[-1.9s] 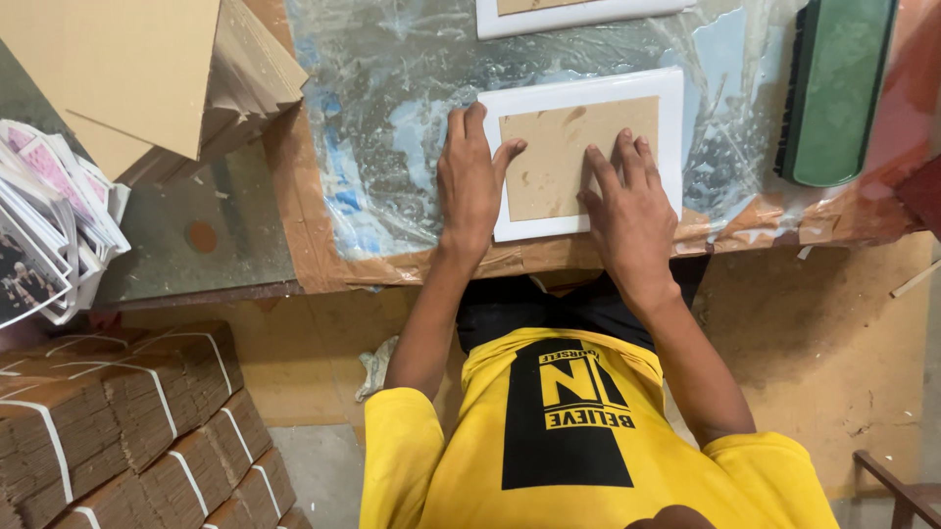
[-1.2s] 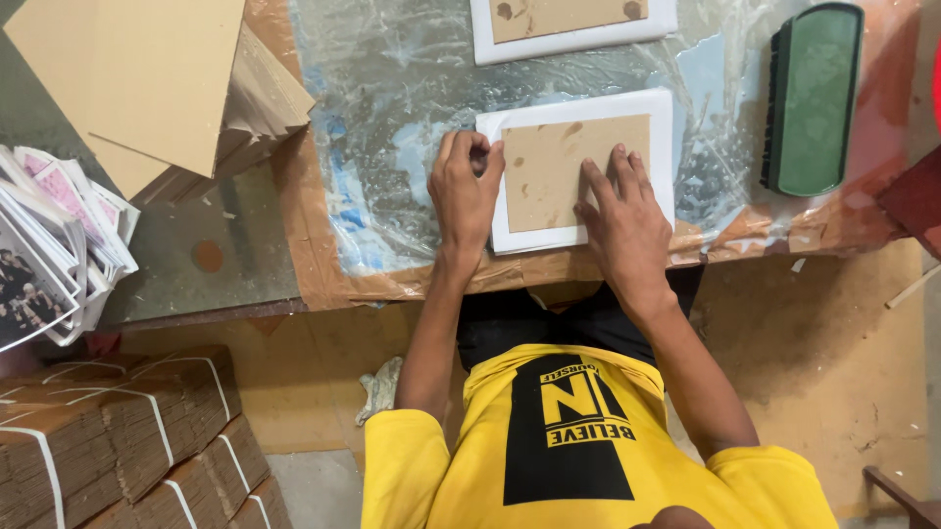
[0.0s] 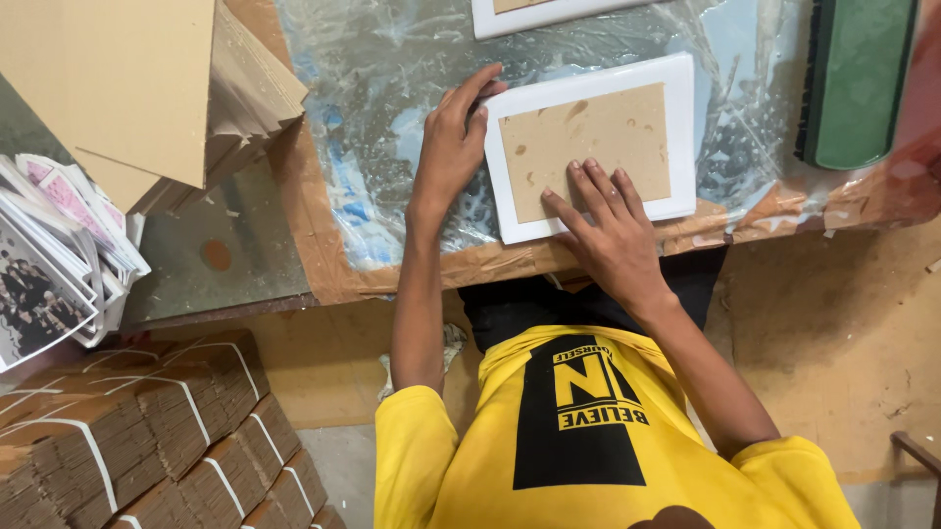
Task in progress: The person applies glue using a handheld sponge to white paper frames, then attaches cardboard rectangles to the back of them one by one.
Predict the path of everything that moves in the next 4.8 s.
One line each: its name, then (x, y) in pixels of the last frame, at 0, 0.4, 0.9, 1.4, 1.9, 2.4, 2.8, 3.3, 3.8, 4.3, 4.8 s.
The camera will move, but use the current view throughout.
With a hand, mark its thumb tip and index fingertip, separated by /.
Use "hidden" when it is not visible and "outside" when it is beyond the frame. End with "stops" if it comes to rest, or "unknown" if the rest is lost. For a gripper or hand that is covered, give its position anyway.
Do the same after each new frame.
glue-spotted cardboard rectangle on white paper: (585, 151) (595, 157) (589, 160) (588, 155) (585, 156) (580, 155) (558, 158) (562, 158) (577, 151) (582, 142) (584, 144)
left hand: (482, 113)/(496, 67) (481, 136)/(472, 85) (501, 168)/(481, 133) (511, 162)/(480, 122) (504, 173)/(478, 135) (531, 265)/(546, 259) (530, 261)/(543, 250) (529, 263)/(543, 256) (474, 201)/(471, 171) (499, 224)/(510, 202) (491, 214)/(499, 203)
right hand: (562, 237)/(550, 192) (604, 223)/(621, 172) (680, 203)/(712, 156) (668, 210)/(691, 165) (684, 193)/(705, 148) (546, 107)/(533, 56) (479, 74)/(442, 45) (489, 97)/(449, 62) (668, 175)/(660, 131) (609, 203)/(601, 169) (611, 205)/(607, 172)

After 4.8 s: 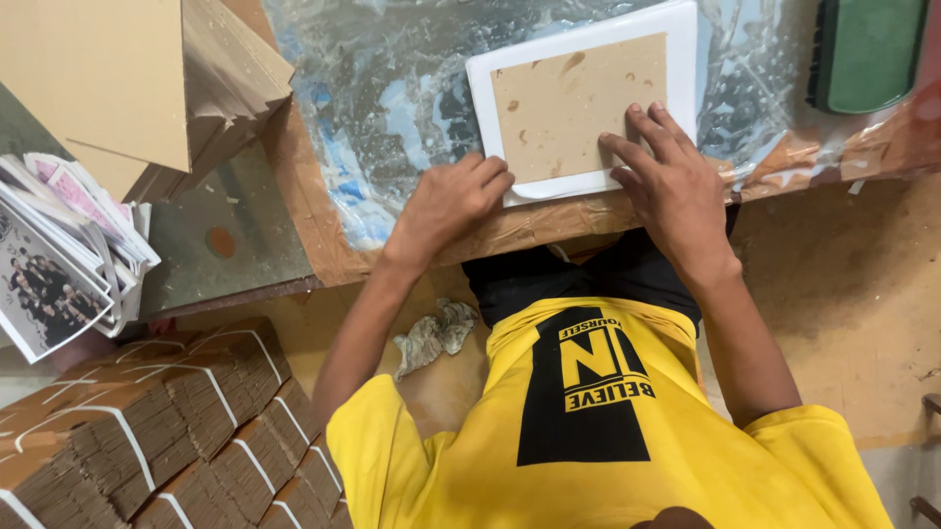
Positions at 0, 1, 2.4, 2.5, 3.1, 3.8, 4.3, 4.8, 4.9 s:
glue-spotted cardboard rectangle on white paper: (581, 109) (601, 122) hidden hidden hidden hidden hidden hidden hidden
left hand: (494, 193)/(502, 181) (537, 173)/(477, 72) (456, 86)/(414, 60) (429, 157)/(381, 128) (416, 207)/(375, 185) (347, 222)/(301, 208) (224, 339)/(165, 363) (350, 243)/(322, 222) (413, 209)/(386, 179)
right hand: (616, 173)/(609, 138) (692, 155)/(708, 106) unknown

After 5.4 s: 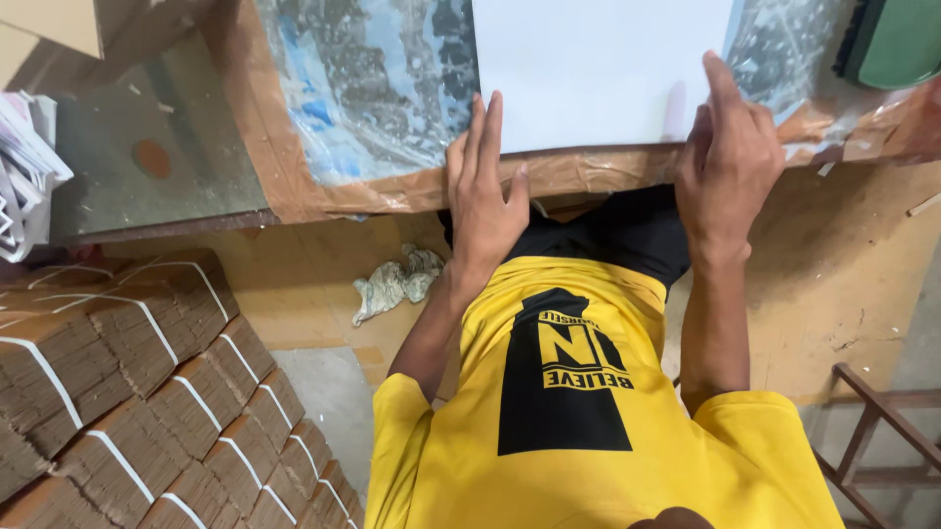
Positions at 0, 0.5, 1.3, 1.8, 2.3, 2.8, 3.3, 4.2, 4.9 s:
stack of white paper sheets: (600, 62) (600, 62) (611, 28) (609, 39) (652, 93) (650, 94) (646, 77) (642, 23) (614, 37)
left hand: (516, 165)/(491, 96) outside outside (531, 65)/(499, 23) (553, 109)/(534, 62) (550, 112)/(547, 88) (507, 100)/(496, 92) (507, 95)/(492, 61) (508, 90)/(476, 36)
right hand: (715, 115)/(721, 63) (577, 153)/(578, 87) (587, 135)/(587, 81) (602, 143)/(600, 89) (732, 108)/(783, 84) (712, 109)/(727, 82) (716, 95)/(733, 94) (735, 79)/(785, 34) (694, 87)/(749, 31)

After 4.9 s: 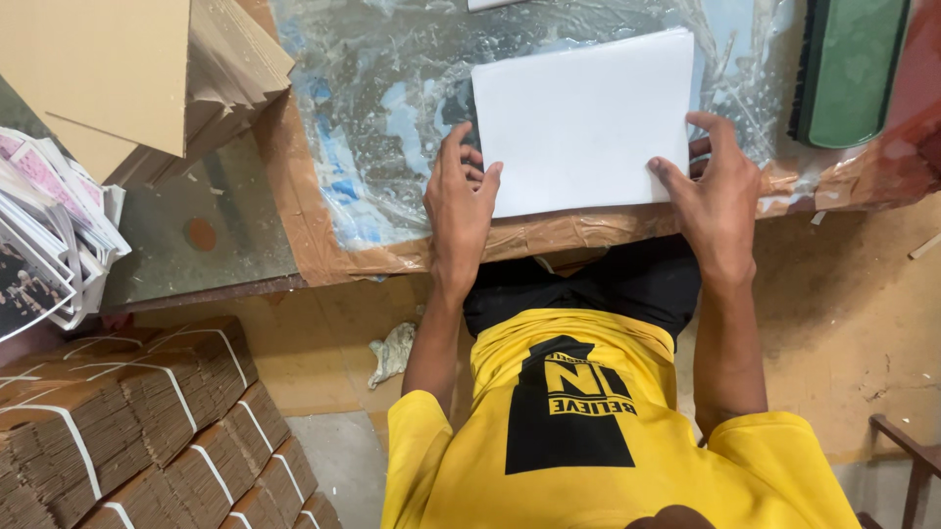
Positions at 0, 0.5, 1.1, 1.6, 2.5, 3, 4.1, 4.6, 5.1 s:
green glue brush: (853, 66) (853, 66) (748, 87) (742, 102) (425, 127) (794, 97) (894, 20) stops
brown cardboard rectangle: (100, 62) (100, 62) (100, 62) (100, 62) (100, 62) (25, 120) (536, 103) (539, 100) (553, 135)
left hand: (498, 168)/(470, 127) (501, 173)/(508, 127) (522, 197)/(509, 131) (516, 181)/(504, 135) (660, 268)/(683, 229) (126, 117)/(70, 74) (489, 186)/(494, 123) (494, 183)/(500, 125) (494, 133)/(445, 66)
right hand: (654, 163)/(692, 120) (734, 120)/(787, 79) (695, 117)/(777, 30) (703, 151)/(758, 80) (442, 188)/(466, 101) (803, 151)/(856, 123) (629, 129)/(645, 85) (627, 137)/(641, 92) (582, 163)/(599, 104)

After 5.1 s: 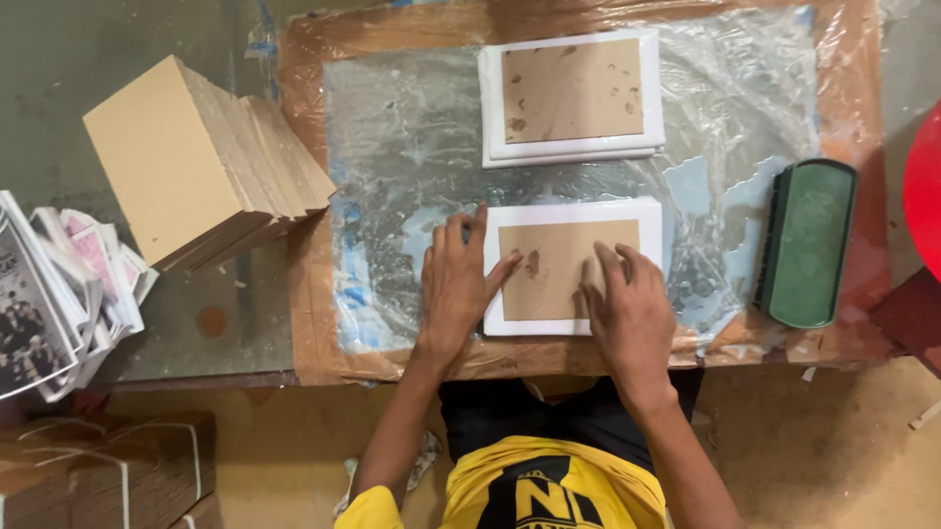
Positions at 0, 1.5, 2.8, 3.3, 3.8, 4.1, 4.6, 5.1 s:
green glue brush: (809, 242) (809, 242) (810, 255) (761, 253) (536, 264) (738, 293) (475, 278) (753, 240)
brown cardboard rectangle: (569, 269) (575, 261) (537, 138) stops
left hand: (517, 260)/(483, 209) (510, 296)/(478, 220) (511, 321)/(500, 231) (499, 321)/(497, 238) (497, 320)/(496, 236) (491, 298)/(500, 239) (661, 335)/(673, 304) (277, 313)/(237, 294)
right hand: (588, 290)/(602, 248) (640, 288)/(673, 238) (762, 293)/(827, 252) (724, 271)/(791, 228) (516, 306)/(545, 245) (699, 316)/(750, 268) (456, 322)/(495, 255) (731, 277)/(764, 254)

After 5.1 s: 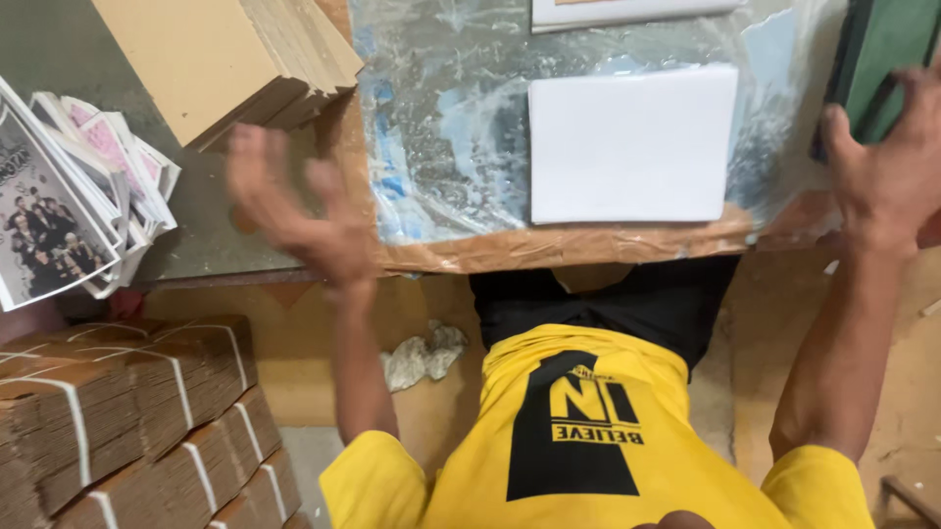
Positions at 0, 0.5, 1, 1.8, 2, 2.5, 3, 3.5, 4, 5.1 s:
stack of white paper sheets: (631, 147) (618, 129) stops
brown cardboard rectangle: (184, 51) (184, 51) (184, 51) (184, 51) (219, 16) outside (607, 128) (612, 132) stops
left hand: (330, 165)/(287, 137) (569, 225)/(512, 178) (535, 164)/(484, 109) (246, 38)/(131, 12) outside (207, 59)/(183, 9) (557, 205)/(578, 177) (557, 204)/(583, 175) (560, 210)/(579, 185) (552, 130)/(518, 88)
right hand: (834, 128)/(888, 92) (702, 187)/(721, 142) (743, 137)/(770, 86) (817, 160)/(842, 112) (768, 171)/(817, 113) (693, 172)/(714, 118) (706, 160)/(698, 161) (668, 167)/(689, 131) (672, 170)/(692, 133) (629, 178)/(640, 138)

